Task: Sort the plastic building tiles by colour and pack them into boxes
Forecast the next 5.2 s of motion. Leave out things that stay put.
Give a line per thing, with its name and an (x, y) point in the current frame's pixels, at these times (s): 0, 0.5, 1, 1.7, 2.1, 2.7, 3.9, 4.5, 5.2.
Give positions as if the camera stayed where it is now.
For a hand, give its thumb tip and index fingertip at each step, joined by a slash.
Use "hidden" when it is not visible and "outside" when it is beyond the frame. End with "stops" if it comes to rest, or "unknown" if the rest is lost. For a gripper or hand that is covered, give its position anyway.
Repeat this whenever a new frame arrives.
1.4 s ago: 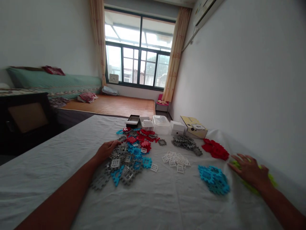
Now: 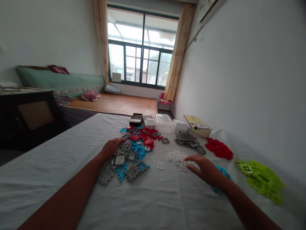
blue triangular tile: (145, 167) (142, 166) (148, 160) (178, 146) (210, 164) hidden hidden hidden hidden
right hand: (188, 166)/(185, 161) (146, 172)/(140, 160) (152, 164)/(149, 153) (183, 151)/(184, 148) (217, 165)/(216, 163) (140, 158)/(137, 148) (185, 159)/(182, 154) (139, 172)/(134, 156) (141, 161)/(138, 156)

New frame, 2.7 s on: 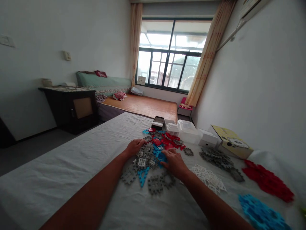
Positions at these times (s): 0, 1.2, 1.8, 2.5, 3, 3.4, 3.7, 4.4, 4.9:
blue square frame tile: hidden (161, 161) (161, 161) (161, 163) (228, 178) hidden hidden hidden hidden
red openwork square tile: hidden hidden hidden hidden (171, 151) (171, 151) (171, 149) (178, 166) (266, 174)
right hand: (162, 164)/(160, 152) (219, 181)/(214, 174) (161, 179)/(157, 160) (163, 167)/(160, 160) (231, 175)/(227, 171) (218, 171)/(214, 168) (171, 153)/(171, 144) (176, 160)/(176, 158) (273, 169)/(272, 170)

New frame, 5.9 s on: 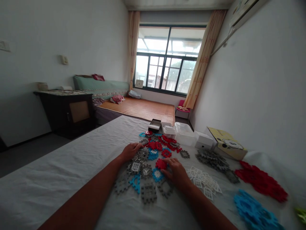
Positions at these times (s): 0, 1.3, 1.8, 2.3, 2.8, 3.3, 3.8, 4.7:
solid red square tile: (161, 165) (243, 167) hidden hidden hidden hidden hidden hidden
red openwork square tile: (166, 153) (166, 153) (166, 153) (166, 153) (177, 161) (252, 167) hidden hidden
left hand: (141, 144)/(144, 148) (140, 141)/(141, 143) (140, 141)/(141, 144) (140, 141)/(141, 146) stops
right hand: (163, 170)/(161, 161) (247, 165)/(244, 165) (244, 176)/(237, 171) (174, 158)/(171, 154) (177, 166)/(176, 158) (247, 164)/(252, 163) (162, 155)/(160, 146) (169, 162)/(167, 160)

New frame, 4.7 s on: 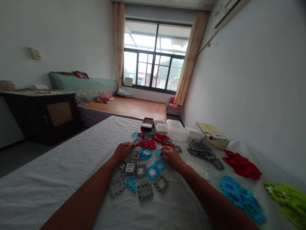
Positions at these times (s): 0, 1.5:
blue square frame tile: (160, 165) (169, 167)
blue tile with round hole: (159, 153) (169, 164)
right hand: (163, 158)/(161, 157) (171, 175)/(170, 172)

